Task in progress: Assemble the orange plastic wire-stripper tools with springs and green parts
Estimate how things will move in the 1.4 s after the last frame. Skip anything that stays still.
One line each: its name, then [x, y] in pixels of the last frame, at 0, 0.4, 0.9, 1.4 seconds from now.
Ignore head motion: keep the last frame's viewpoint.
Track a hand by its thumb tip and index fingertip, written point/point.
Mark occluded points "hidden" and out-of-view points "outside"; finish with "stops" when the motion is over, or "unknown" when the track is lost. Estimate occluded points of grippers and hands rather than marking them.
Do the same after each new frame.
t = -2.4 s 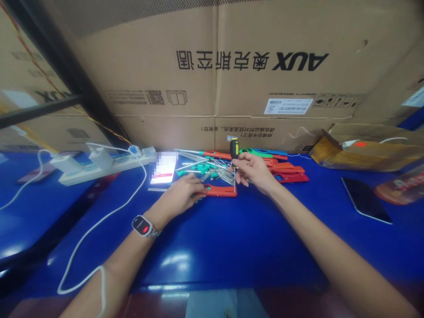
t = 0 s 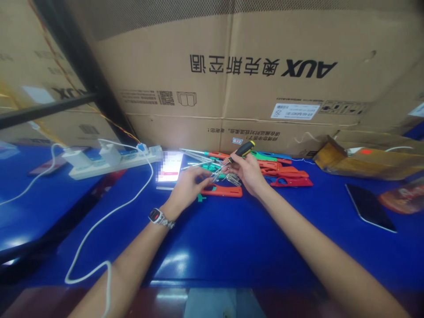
black and yellow screwdriver: [241, 152] [244, 155] [264, 157] [263, 157]
left hand: [212, 179]/[211, 178] [213, 182]/[213, 186] [231, 182]/[231, 186] [241, 195]/[240, 190]
right hand: [228, 152]/[232, 157] [231, 159]/[234, 161] [250, 163]/[254, 160] [251, 165]/[256, 163]

